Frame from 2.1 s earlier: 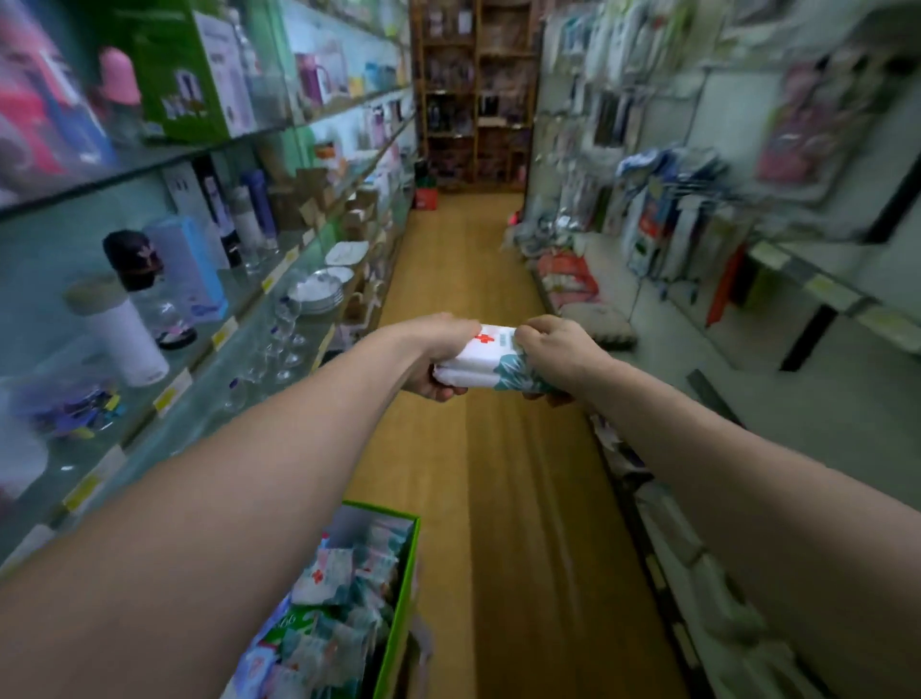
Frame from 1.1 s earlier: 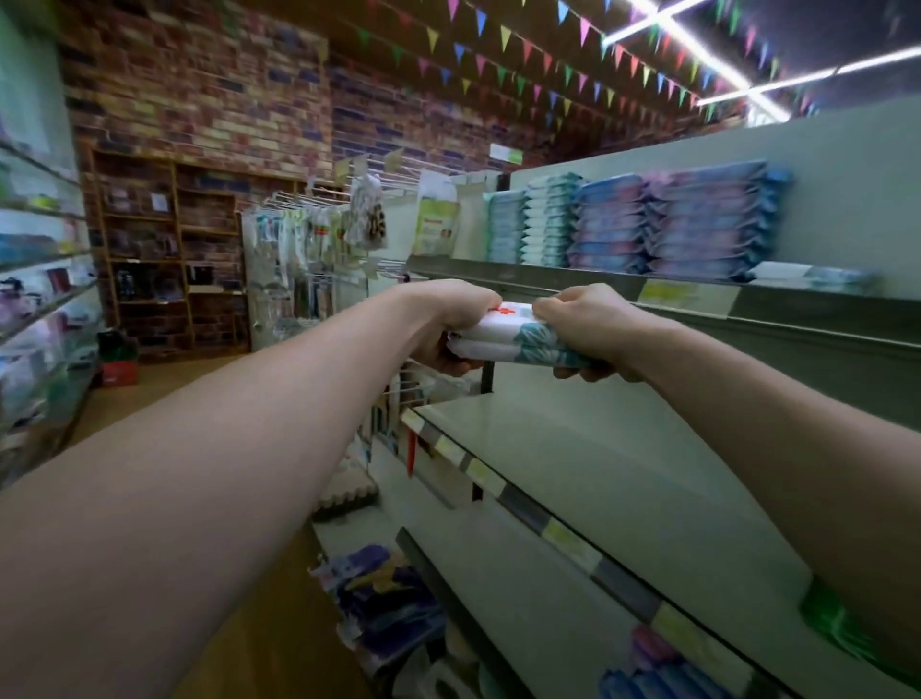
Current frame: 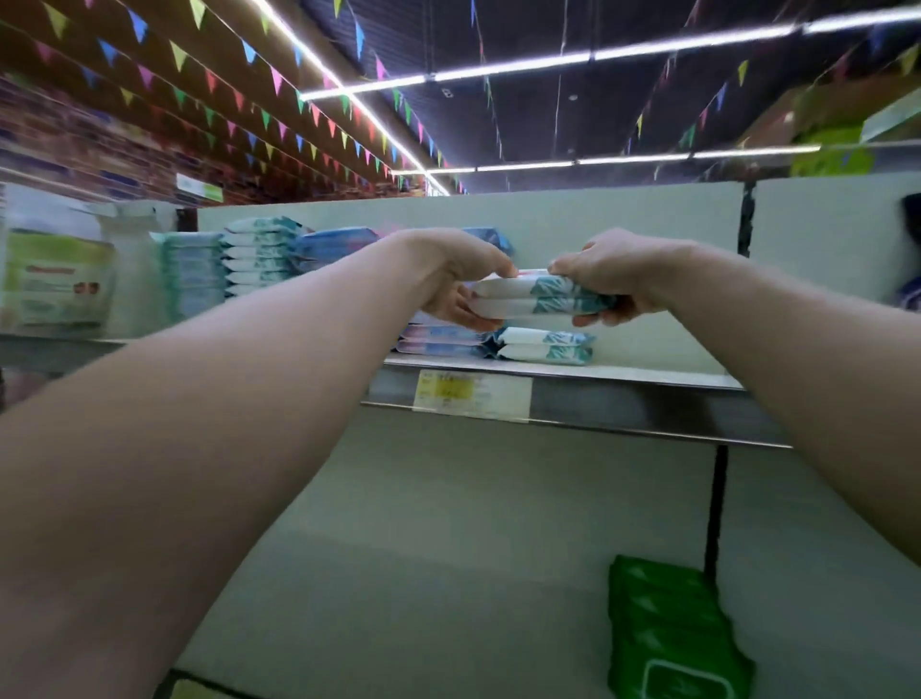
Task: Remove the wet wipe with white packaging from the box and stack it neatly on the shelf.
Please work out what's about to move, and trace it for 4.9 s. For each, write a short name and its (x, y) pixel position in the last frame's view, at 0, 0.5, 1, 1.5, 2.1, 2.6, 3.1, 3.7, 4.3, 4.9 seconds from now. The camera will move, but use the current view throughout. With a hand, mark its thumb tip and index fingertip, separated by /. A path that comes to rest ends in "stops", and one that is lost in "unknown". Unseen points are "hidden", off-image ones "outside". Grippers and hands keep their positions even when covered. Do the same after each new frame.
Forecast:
pair of white wet wipe packs with teal leaf print: (535, 295) (566, 298) (547, 313) (546, 314) (546, 315) (548, 314) (547, 316) (542, 318) hidden hidden
left hand: (515, 285)/(496, 288) (550, 304)/(544, 300) (523, 319)/(520, 312) (509, 308)/(517, 312) (508, 313)/(521, 319) (534, 297)/(526, 313) (512, 317)/(519, 320) (522, 310)/(521, 307) (417, 294)/(417, 281) outside
right hand: (548, 267)/(559, 296) (585, 284)/(581, 304) (559, 299)/(561, 318) (560, 311)/(553, 310) (562, 316)/(558, 307) (563, 303)/(564, 308) (574, 322)/(570, 306) (570, 344)/(565, 318) (465, 312)/(473, 303) outside

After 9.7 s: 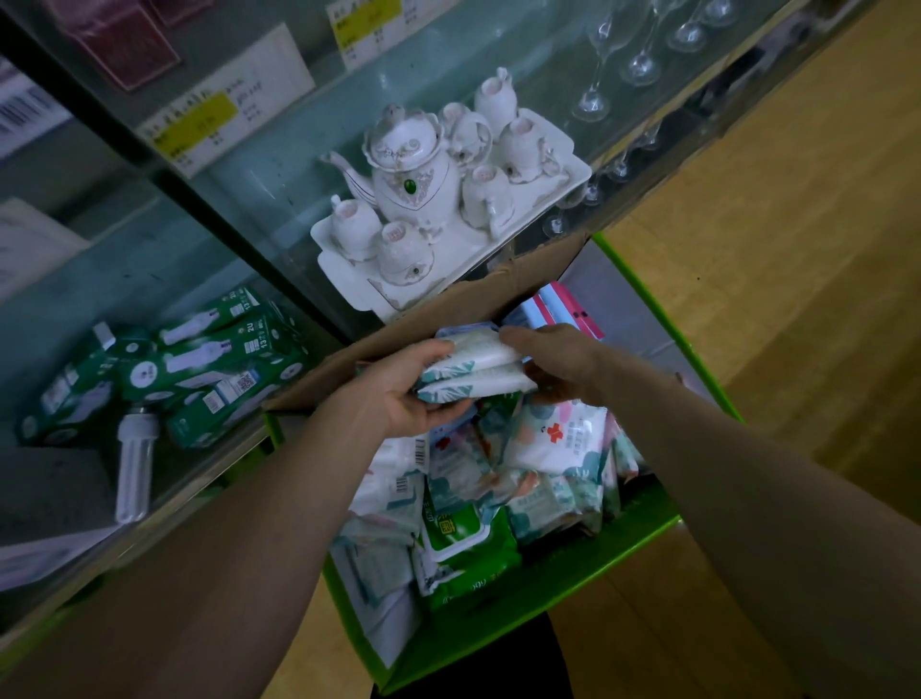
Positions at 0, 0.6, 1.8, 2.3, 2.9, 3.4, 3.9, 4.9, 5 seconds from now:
pair of white wet wipe packs with teal leaf print: (472, 368) (498, 359) (512, 377) (529, 369) (774, 350) hidden hidden hidden hidden
left hand: (459, 351)/(464, 371) (477, 339)/(487, 360) (482, 346)/(496, 364) (509, 335)/(518, 365) (747, 294)/(734, 340) unknown
right hand: (497, 333)/(508, 353) (497, 355)/(503, 330) (530, 364)/(523, 370) (593, 332)/(576, 384) outside/(841, 370) unknown

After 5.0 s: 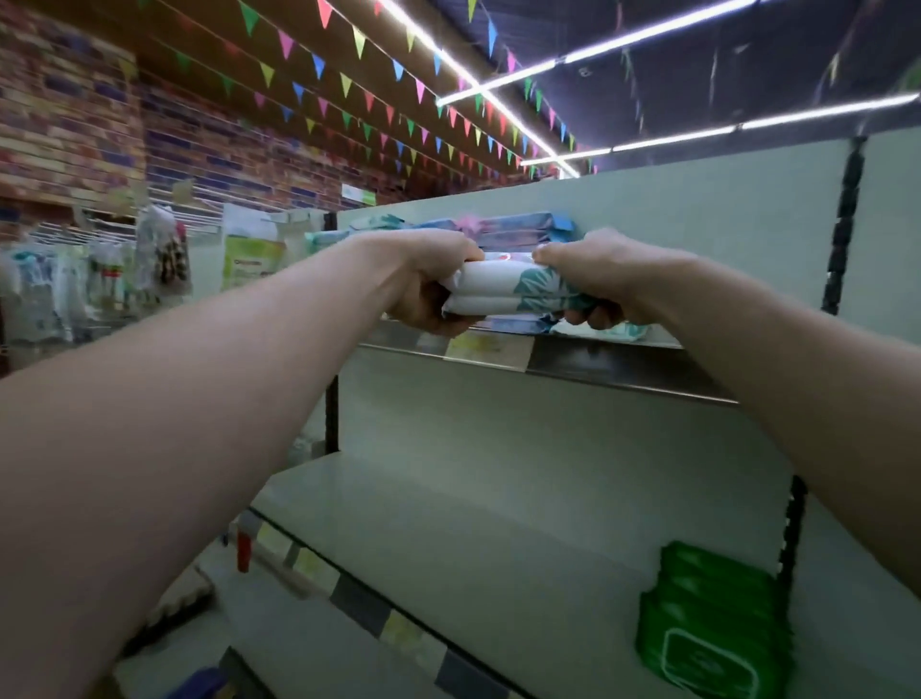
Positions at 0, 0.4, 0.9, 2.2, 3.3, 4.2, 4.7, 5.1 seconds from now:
pair of white wet wipe packs with teal leaf print: (511, 285) (565, 256) (608, 248) (601, 264) stops
left hand: (486, 271)/(491, 296) (546, 241)/(544, 263) (588, 245)/(590, 241) (555, 258)/(580, 252) (562, 256)/(580, 249) (558, 260)/(571, 251) (567, 269)/(568, 257) (571, 272)/(572, 254)
right hand: (536, 253)/(545, 294) (581, 230)/(588, 268) (632, 228)/(630, 258) (609, 265)/(615, 257) (612, 276)/(614, 255) (609, 286)/(614, 259) stops

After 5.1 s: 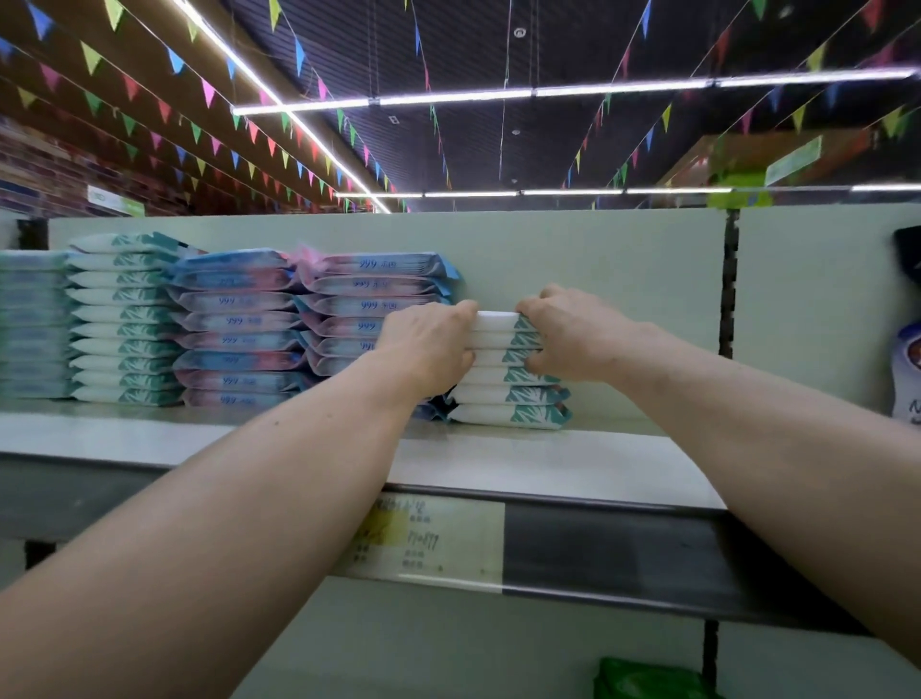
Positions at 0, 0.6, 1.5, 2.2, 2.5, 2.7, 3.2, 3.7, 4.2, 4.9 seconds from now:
left hand: (469, 337)/(465, 312) (486, 363)/(469, 317) (355, 306)/(358, 269) unknown
right hand: (524, 355)/(521, 321) (515, 389)/(521, 319) (414, 320)/(423, 310) unknown

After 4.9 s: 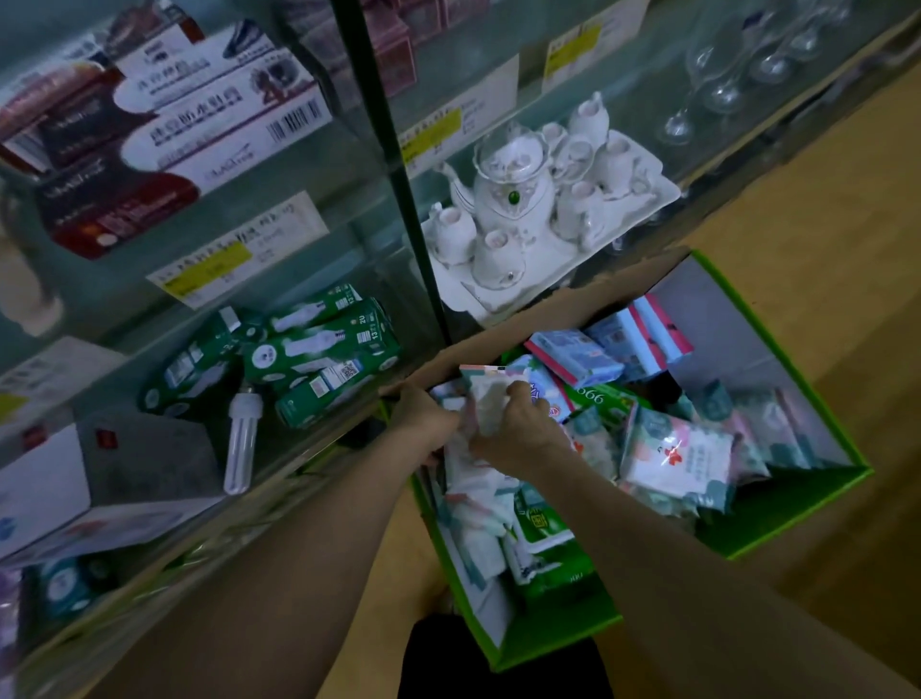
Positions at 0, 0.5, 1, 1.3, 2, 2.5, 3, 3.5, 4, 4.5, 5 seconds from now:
pair of white wet wipe packs with teal leaf print: (482, 411) (477, 439) (494, 424) (518, 430) (528, 423) (533, 419) (599, 385) outside hidden hidden hidden
left hand: (467, 411)/(439, 403) (487, 403)/(481, 402) (490, 375)/(489, 396) (539, 369)/(506, 398) (537, 370)/(492, 401) (511, 384)/(496, 400) (579, 334)/(574, 372) outside unknown
right hand: (465, 442)/(509, 400) (425, 482)/(482, 440) (503, 450)/(504, 400) (558, 404)/(558, 409) (592, 406)/(576, 431) (585, 395)/(567, 437) (664, 377)/(653, 405) outside unknown

